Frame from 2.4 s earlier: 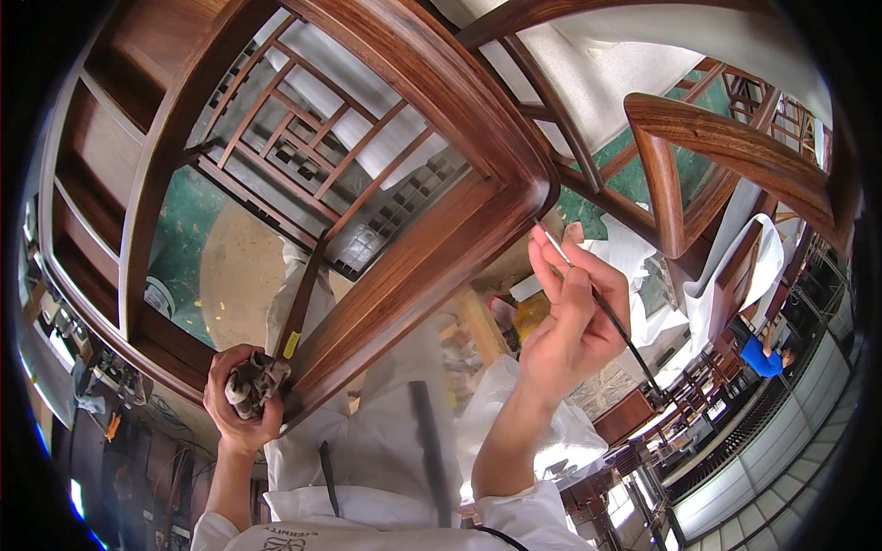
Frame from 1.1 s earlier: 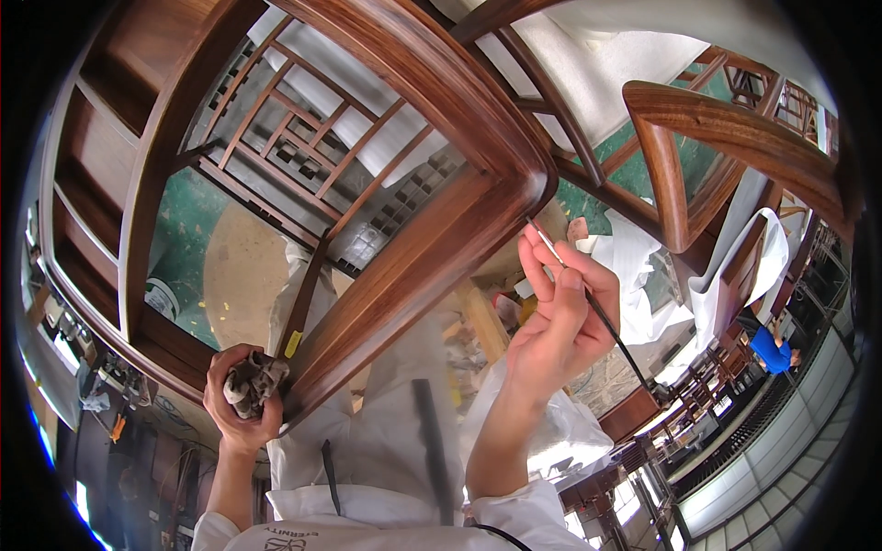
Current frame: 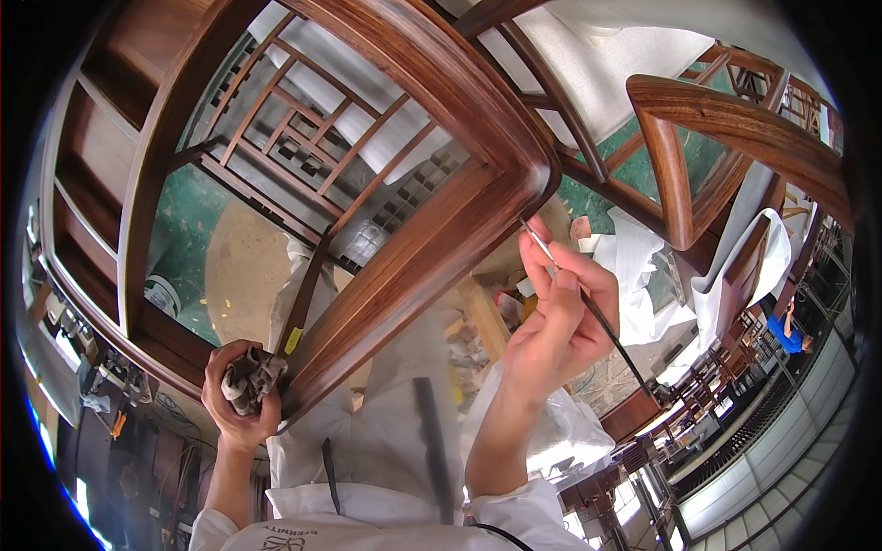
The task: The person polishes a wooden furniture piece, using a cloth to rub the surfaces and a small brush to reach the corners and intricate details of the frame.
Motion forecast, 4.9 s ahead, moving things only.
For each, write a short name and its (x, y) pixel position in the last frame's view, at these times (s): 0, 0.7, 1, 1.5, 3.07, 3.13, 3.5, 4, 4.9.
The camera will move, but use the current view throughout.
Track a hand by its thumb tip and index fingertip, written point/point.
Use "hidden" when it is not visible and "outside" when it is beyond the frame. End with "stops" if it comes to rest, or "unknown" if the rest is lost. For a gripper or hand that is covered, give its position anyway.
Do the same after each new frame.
thin black-handled brush: (587, 300) (585, 307) (588, 302) (597, 290) (575, 311) (571, 313) (565, 316) (562, 318) (602, 290)
right hand: (569, 274)/(556, 244) (556, 267)/(553, 250) (563, 269)/(559, 247) (583, 262)/(570, 234) (559, 280)/(542, 258) (557, 281)/(539, 259) (541, 282)/(534, 263) (540, 285)/(532, 268) (584, 260)/(571, 229)

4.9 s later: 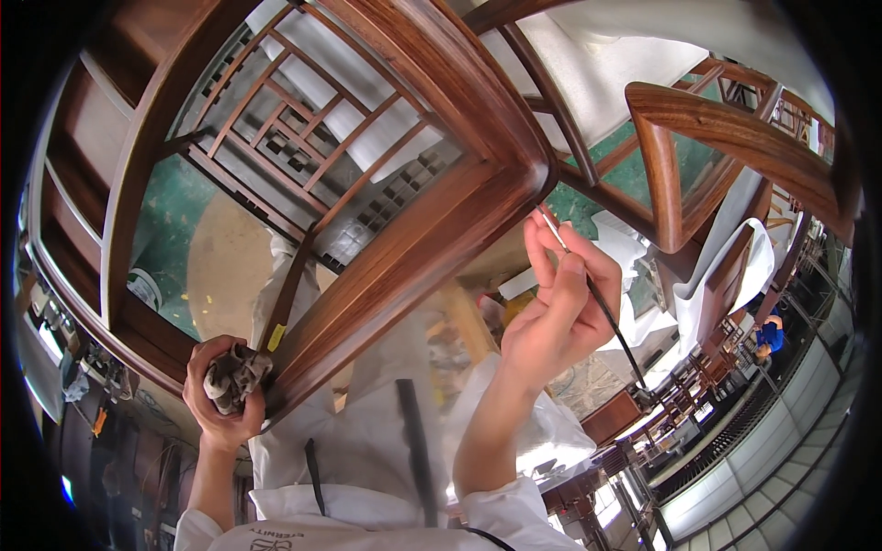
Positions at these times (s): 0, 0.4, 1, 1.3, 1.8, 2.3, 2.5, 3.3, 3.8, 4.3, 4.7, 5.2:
thin black-handled brush: (594, 289) (625, 275) (591, 330) (532, 405) (440, 422) (435, 383) (443, 368) (459, 354) stops
crumpled stained cloth: (236, 377) (235, 377) (245, 371) (235, 376) (169, 337) (164, 329) (159, 322) stops
left hand: (245, 380)/(225, 342) (245, 382)/(225, 342) (255, 379)/(232, 339) (247, 387)/(223, 337) (175, 342)/(160, 305) (173, 331)/(160, 295) (166, 323)/(157, 289) stops
right hand: (577, 259)/(565, 229) (610, 240)/(598, 212) (592, 311)/(577, 283) (524, 367)/(516, 342) (434, 409)/(432, 393) (415, 353)/(415, 342) (419, 334)/(420, 329) (437, 323)/(433, 314) (436, 319)/(433, 313) (431, 314)/(432, 311) stops

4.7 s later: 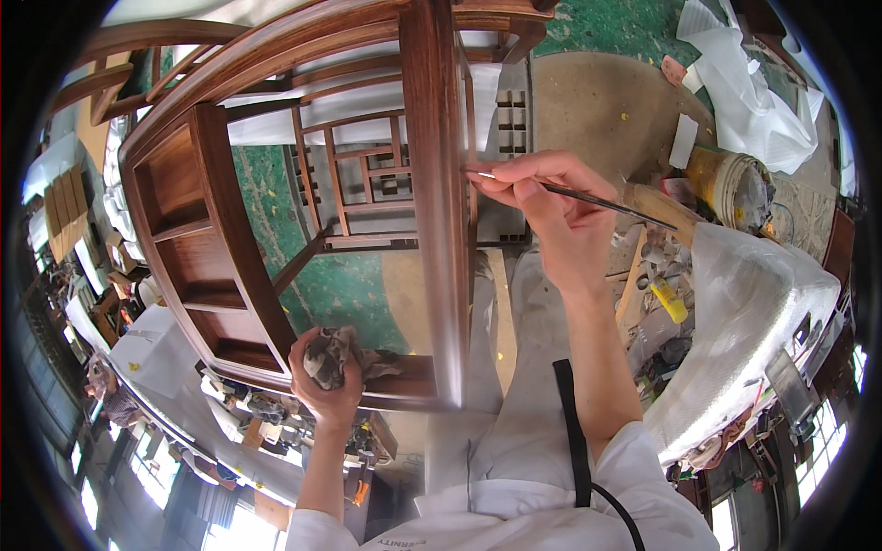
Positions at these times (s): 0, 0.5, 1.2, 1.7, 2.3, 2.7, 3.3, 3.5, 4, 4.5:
thin black-handled brush: (575, 194) (574, 198) (572, 208) (573, 213) (570, 213) (569, 223) (567, 230) (567, 227) (565, 243) (565, 244)
right hand: (516, 178)/(499, 169) (516, 181)/(500, 173) (515, 193)/(501, 185) (514, 201)/(500, 193) (512, 200)/(497, 187) (510, 208)/(496, 199) (508, 214)/(497, 204) (508, 214)/(497, 206) (505, 231)/(494, 222) (504, 236)/(496, 225)

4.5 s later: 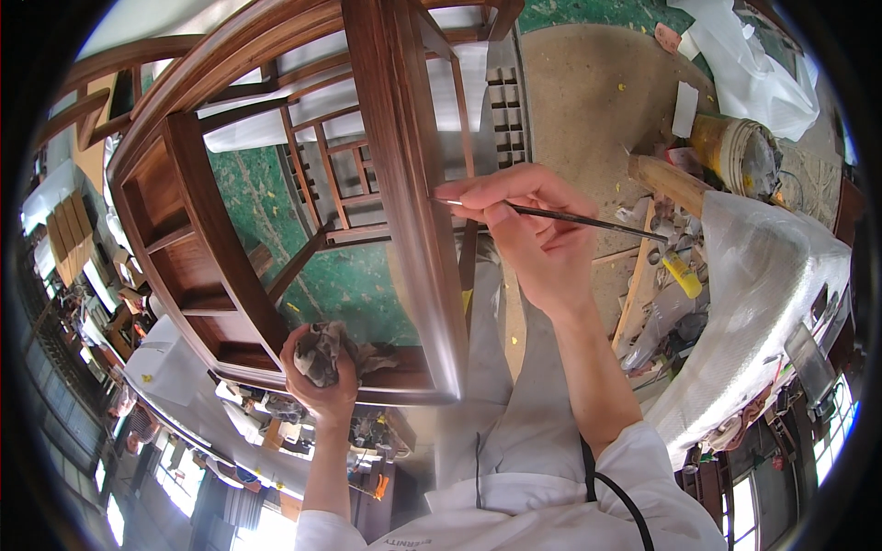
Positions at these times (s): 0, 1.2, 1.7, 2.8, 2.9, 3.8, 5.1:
thin black-handled brush: (554, 215) (557, 230) (554, 250) (553, 263) (553, 259) (548, 270) (635, 282)
crumpled stained cloth: (322, 354) (322, 353) (321, 354) (319, 354) (319, 354) (318, 353) (451, 392)
left hand: (335, 354)/(304, 328) (335, 352)/(304, 327) (335, 352)/(302, 328) (333, 348)/(302, 327) (333, 348)/(302, 327) (331, 347)/(300, 326) (448, 404)/(456, 380)
right hand: (486, 211)/(473, 199) (488, 226)/(472, 215) (492, 246)/(478, 240) (486, 261)/(473, 255) (485, 258)/(474, 251) (487, 271)/(474, 264) (605, 262)/(591, 256)

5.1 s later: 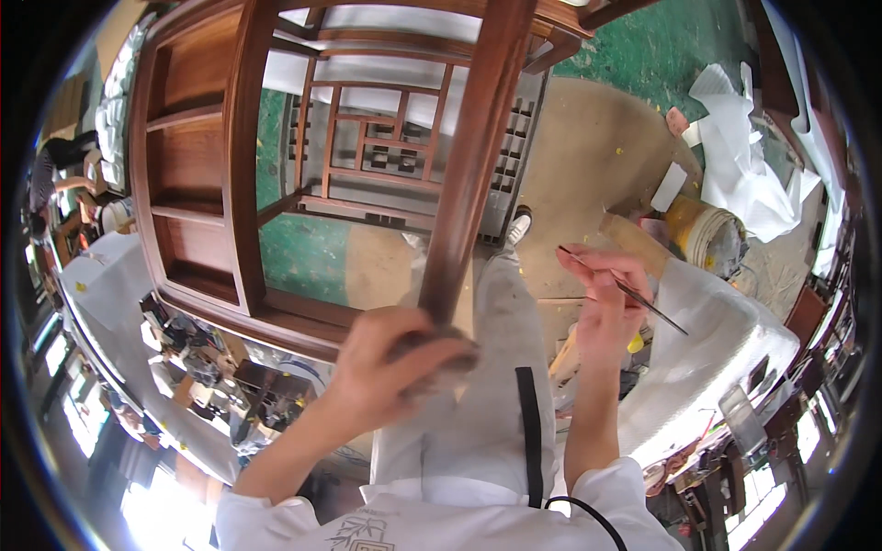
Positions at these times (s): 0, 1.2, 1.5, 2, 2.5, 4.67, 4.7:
thin black-handled brush: (624, 288) (575, 272) (575, 271) (571, 278) (567, 283) (563, 319) (561, 315)
crumpled stained cloth: (430, 361) (377, 331) (378, 332) (378, 332) (379, 332) (330, 292) (330, 290)
left hand: (418, 376)/(444, 346) (388, 338)/(349, 301) (387, 339)/(347, 302) (386, 339)/(350, 300) (386, 339)/(351, 301) (324, 298)/(297, 261) (325, 298)/(298, 260)
right hand: (603, 267)/(592, 260) (533, 240)/(524, 227) (535, 239)/(524, 227) (530, 243)/(524, 233) (530, 248)/(521, 238) (540, 297)/(530, 279) (537, 297)/(526, 278)

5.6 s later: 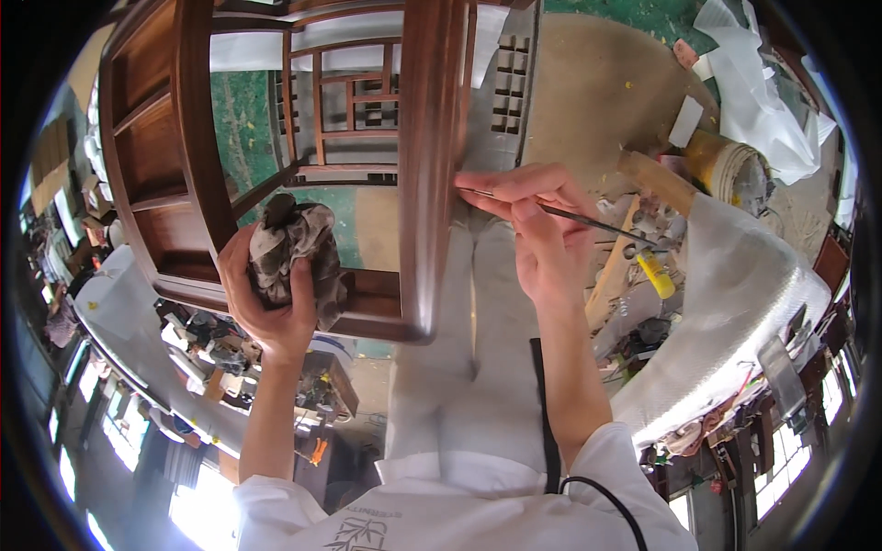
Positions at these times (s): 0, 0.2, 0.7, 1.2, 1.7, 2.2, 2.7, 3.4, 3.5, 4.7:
thin black-handled brush: (564, 214) (556, 207) (554, 206) (553, 208) (555, 217) (553, 218) (549, 237) (546, 253) (546, 254) (605, 270)
crumpled stained cloth: (296, 256) (290, 256) (286, 259) (288, 257) (287, 256) (288, 256) (286, 256) (286, 255) (286, 255) (390, 346)
left hand: (296, 258)/(255, 227) (291, 256)/(251, 228) (288, 258)/(248, 229) (290, 257)/(251, 228) (291, 254)/(251, 227) (290, 255)/(251, 227) (289, 253)/(249, 227) (290, 253)/(248, 226) (289, 253)/(247, 227) (385, 361)/(378, 322)
right hand: (513, 200)/(504, 193) (505, 193)/(493, 185) (506, 189)/(492, 178) (505, 192)/(491, 181) (501, 202)/(487, 191) (499, 199)/(489, 188) (493, 221)/(480, 210) (487, 239)/(477, 230) (487, 240)/(477, 232) (580, 255)/(570, 249)

